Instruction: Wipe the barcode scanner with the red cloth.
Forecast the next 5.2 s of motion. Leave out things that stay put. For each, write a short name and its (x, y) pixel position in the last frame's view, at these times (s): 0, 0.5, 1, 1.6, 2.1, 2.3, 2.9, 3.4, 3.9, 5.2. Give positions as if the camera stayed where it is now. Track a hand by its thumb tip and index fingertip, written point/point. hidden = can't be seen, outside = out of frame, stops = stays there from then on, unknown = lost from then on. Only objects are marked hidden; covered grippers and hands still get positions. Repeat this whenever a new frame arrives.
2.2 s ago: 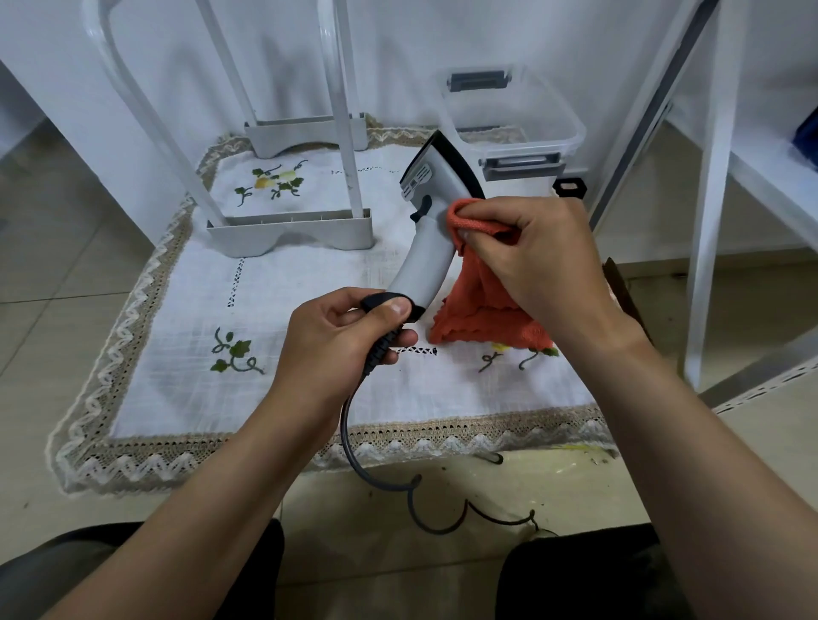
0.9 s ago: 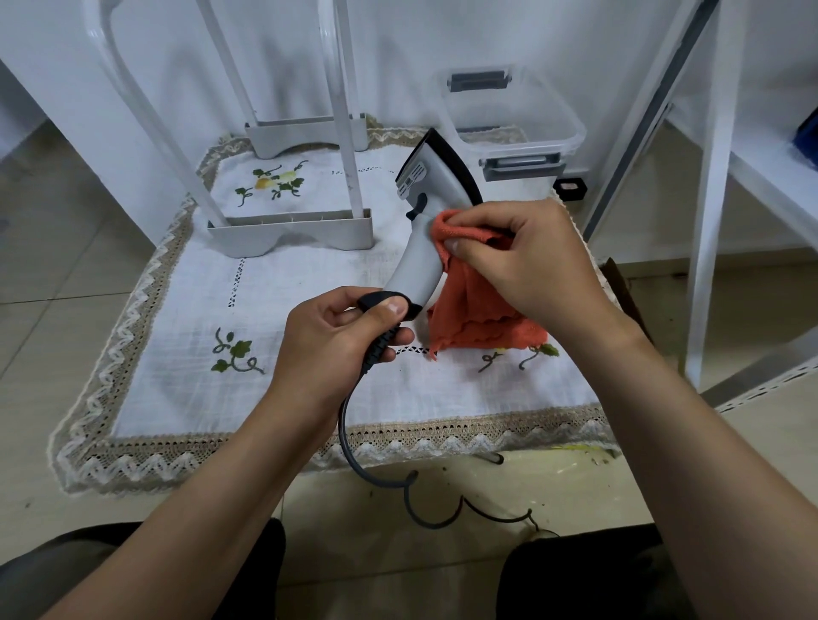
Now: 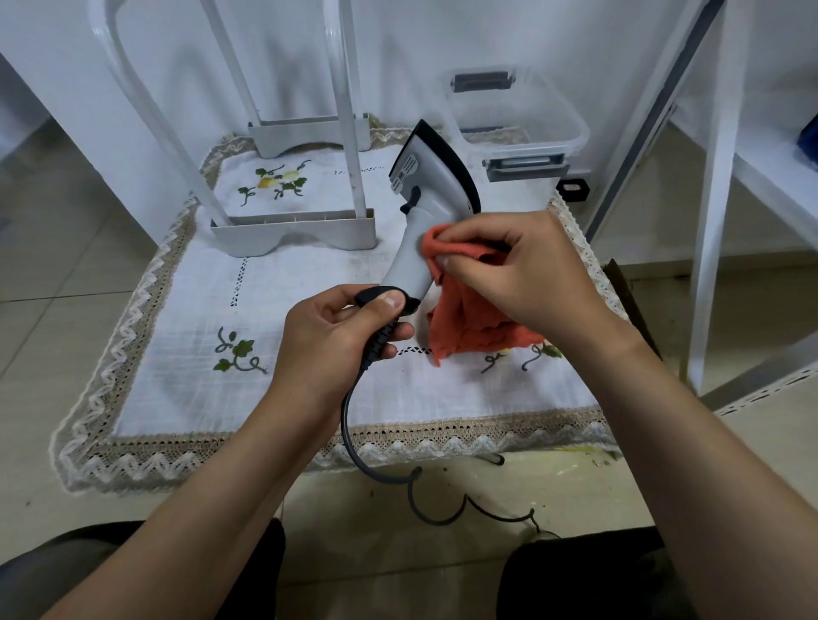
grey and black barcode scanner: (423, 221) (421, 222) (417, 221) (414, 224) (413, 225) (413, 225) (436, 245) (424, 224) (414, 203) (448, 220)
red cloth: (467, 303) (463, 305) (466, 299) (446, 319) (443, 325) (450, 311) (466, 299) (443, 306) (451, 327) (463, 285)
left hand: (392, 302)/(395, 299) (391, 302)/(395, 299) (389, 299)/(392, 300) (386, 298)/(390, 299) (386, 297)/(392, 299) (387, 299)/(392, 301) (405, 313)/(404, 310) (398, 304)/(401, 304) (385, 287)/(386, 284) (437, 335)/(404, 304)
right hand: (446, 261)/(432, 249) (445, 258)/(432, 244) (450, 249)/(437, 234) (425, 281)/(410, 269) (420, 284)/(407, 271) (429, 267)/(416, 252) (459, 236)/(440, 223) (433, 263)/(408, 251) (420, 270)/(396, 259) (450, 208)/(446, 216)

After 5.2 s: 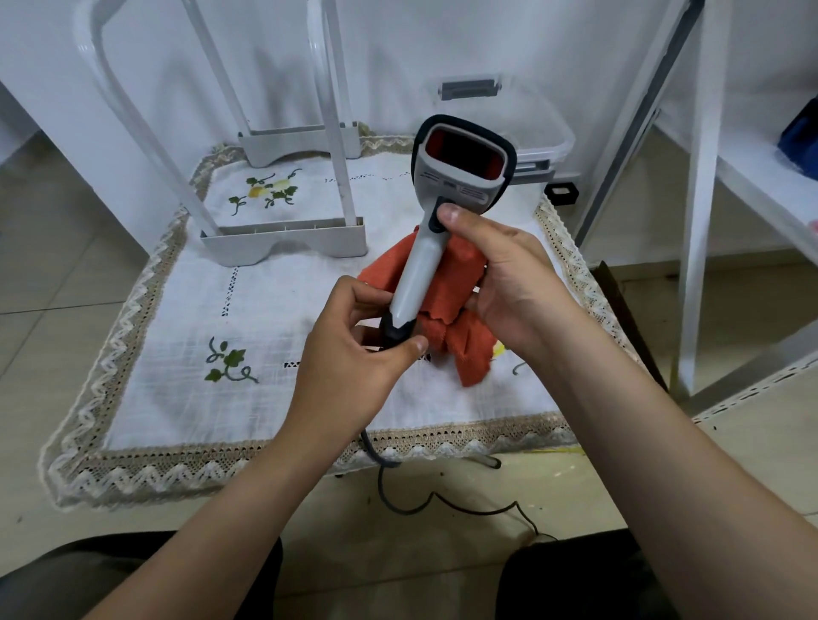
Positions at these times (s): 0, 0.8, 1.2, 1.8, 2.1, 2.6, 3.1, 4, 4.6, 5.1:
grey and black barcode scanner: (435, 228) (394, 263) (391, 265) (392, 264) (392, 263) (372, 258) (382, 261) (383, 267) (385, 265) (396, 264)
red cloth: (451, 291) (427, 319) (432, 324) (443, 314) (452, 308) (468, 259) (439, 251) (440, 261) (446, 259) (471, 262)
left hand: (427, 342)/(393, 311) (398, 277)/(388, 261) (401, 277)/(404, 263) (403, 270)/(420, 274) (407, 269)/(417, 274) (387, 258)/(386, 272) (406, 268)/(402, 277) (408, 274)/(400, 285) (412, 270)/(385, 294) (421, 272)/(406, 286)
right hand: (436, 216)/(433, 223) (391, 262)/(389, 256) (397, 265)/(389, 260) (407, 271)/(398, 253) (416, 256)/(416, 240) (464, 203)/(467, 190) (424, 215)/(404, 199) (421, 223)/(399, 219) (430, 221)/(405, 218) (454, 216)/(433, 211)

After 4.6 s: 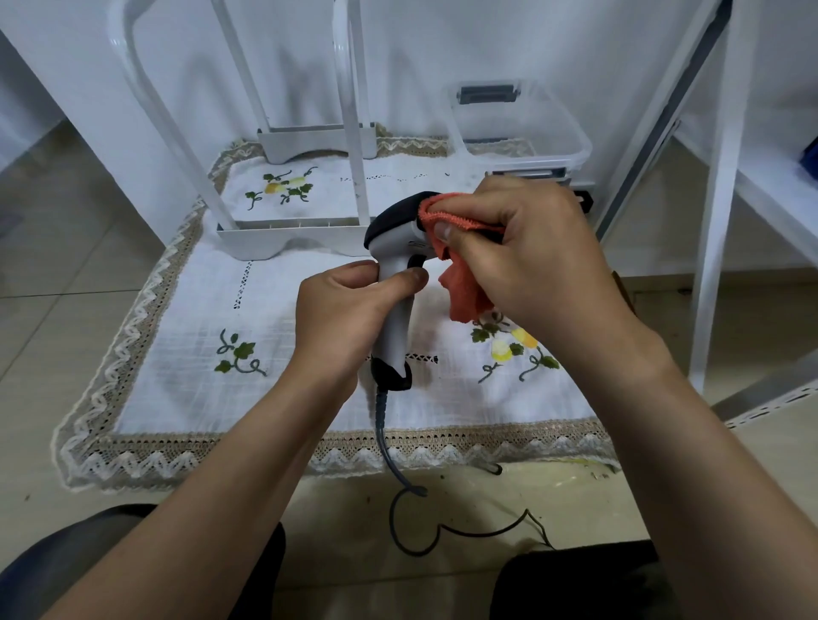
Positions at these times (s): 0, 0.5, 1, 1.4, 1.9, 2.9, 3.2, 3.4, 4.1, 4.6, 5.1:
grey and black barcode scanner: (397, 266) (408, 265) (428, 270) (434, 271) (421, 275) (403, 276) (401, 276) (406, 279) (398, 274) stops
red cloth: (459, 262) (484, 267) (501, 281) (508, 277) (495, 277) (484, 281) (472, 272) (452, 280) (460, 278) (438, 253) (442, 243)
left hand: (424, 272)/(396, 294) (433, 274)/(417, 287) (455, 275)/(445, 288) (458, 276)/(445, 295) (443, 282)/(434, 295) (426, 281)/(417, 292) (426, 280)/(421, 295) (430, 282)/(429, 302) (422, 279)/(413, 288) (427, 282)/(426, 297) (423, 280)/(421, 293)
right hand: (445, 224)/(420, 220) (469, 220)/(448, 215) (492, 233)/(471, 226) (499, 234)/(479, 231) (489, 242)/(468, 240) (478, 248)/(460, 247) (463, 233)/(444, 222) (448, 240)/(429, 232) (462, 246)/(447, 250) (450, 255)/(429, 223) (463, 263)/(442, 221)

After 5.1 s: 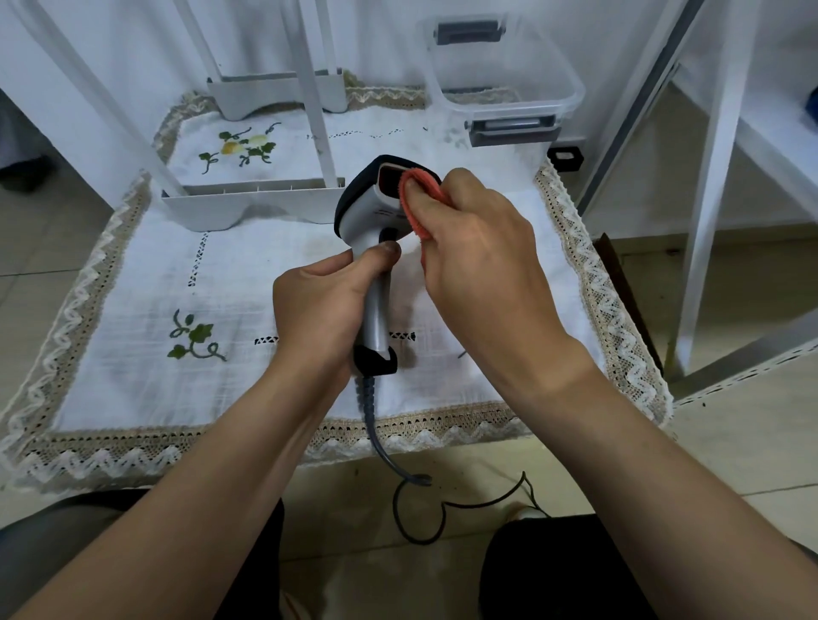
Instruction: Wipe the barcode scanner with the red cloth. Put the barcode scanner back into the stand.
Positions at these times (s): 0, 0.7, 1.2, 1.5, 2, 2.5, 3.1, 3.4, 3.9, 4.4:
grey and black barcode scanner: (372, 240) (375, 240) (376, 240) (373, 237) (363, 228) (359, 224) (314, 174) (299, 129) outside hidden
red cloth: (414, 205) (406, 202) (410, 194) (426, 191) (441, 197) (464, 233) (432, 242) (456, 233) (457, 265) (457, 265)
left hand: (396, 248)/(394, 262) (400, 247)/(391, 279) (403, 247)/(394, 281) (400, 242)/(387, 281) (385, 231)/(380, 247) (378, 228)/(372, 242) (340, 174)/(336, 190) (330, 131)/(322, 155) outside outside
right hand: (440, 227)/(414, 179) (437, 221)/(407, 189) (442, 219)/(416, 185) (455, 208)/(431, 198) (461, 203)/(432, 185) (462, 245)/(457, 230) (442, 191)/(475, 208) (506, 203)/(497, 195) (259, 40)/(247, 29) outside

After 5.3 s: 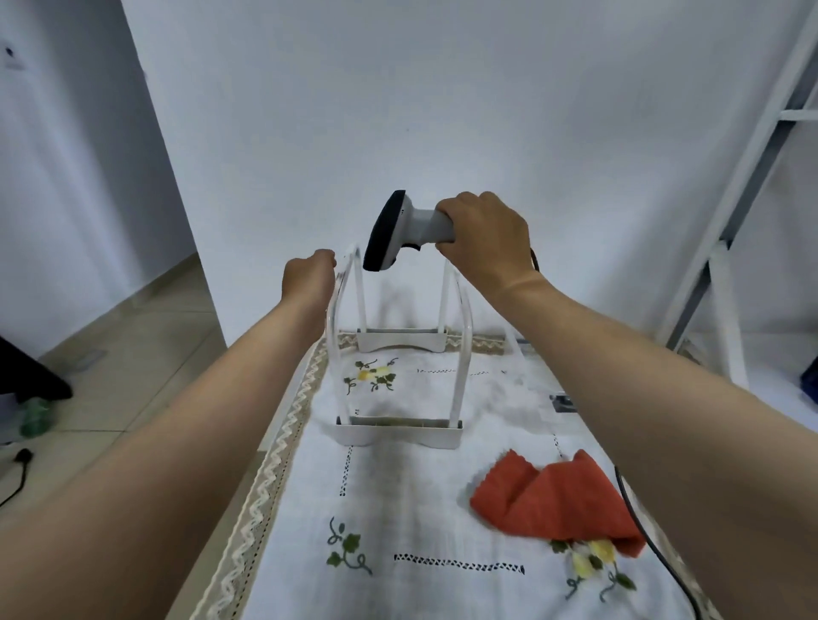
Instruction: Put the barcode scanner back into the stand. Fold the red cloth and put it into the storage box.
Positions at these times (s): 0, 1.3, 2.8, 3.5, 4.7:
grey and black barcode scanner: (419, 228) (393, 258) stops
red cloth: (557, 501) (557, 501) (557, 501) (557, 501) (475, 475)
left hand: (331, 259)/(340, 270) (315, 266)/(335, 279) (315, 263)/(330, 280) (489, 345)/(512, 355) (506, 406)/(497, 409)
right hand: (455, 234)/(445, 222) (405, 283)/(413, 252) (421, 283)/(426, 248) (567, 338)/(568, 351) (548, 372)/(553, 394)

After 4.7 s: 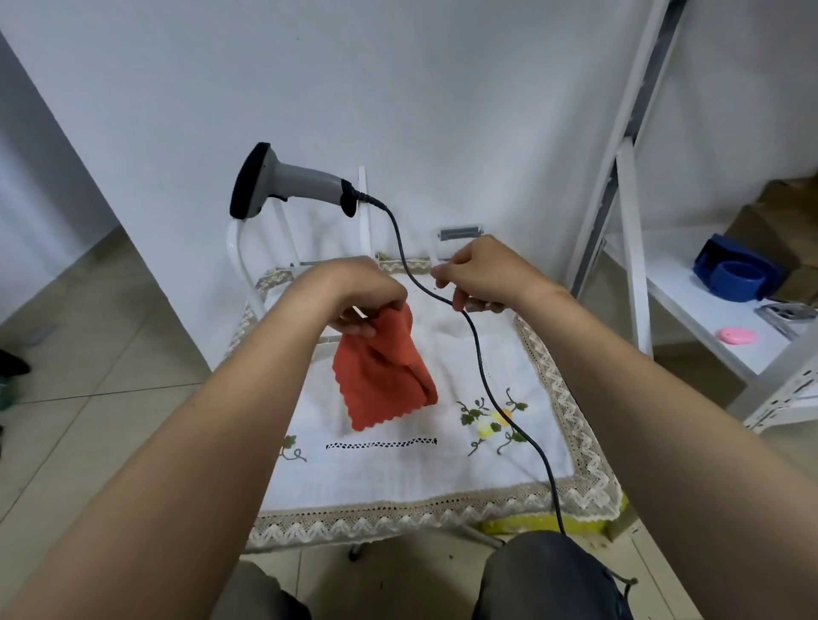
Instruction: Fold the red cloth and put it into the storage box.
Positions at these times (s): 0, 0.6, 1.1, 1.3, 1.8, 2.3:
red cloth: (382, 368) (439, 231) (483, 200) (479, 205) (476, 263) (470, 292)
left hand: (395, 303)/(390, 307) (427, 187)/(437, 187) (474, 181)/(473, 201) (471, 185)/(476, 197) (463, 197)/(450, 206) (465, 196)/(456, 203)
right hand: (435, 269)/(443, 290) (447, 209)/(445, 240) (498, 189)/(492, 190) (488, 191)/(486, 202) (491, 255)/(493, 255) (473, 282)/(482, 283)

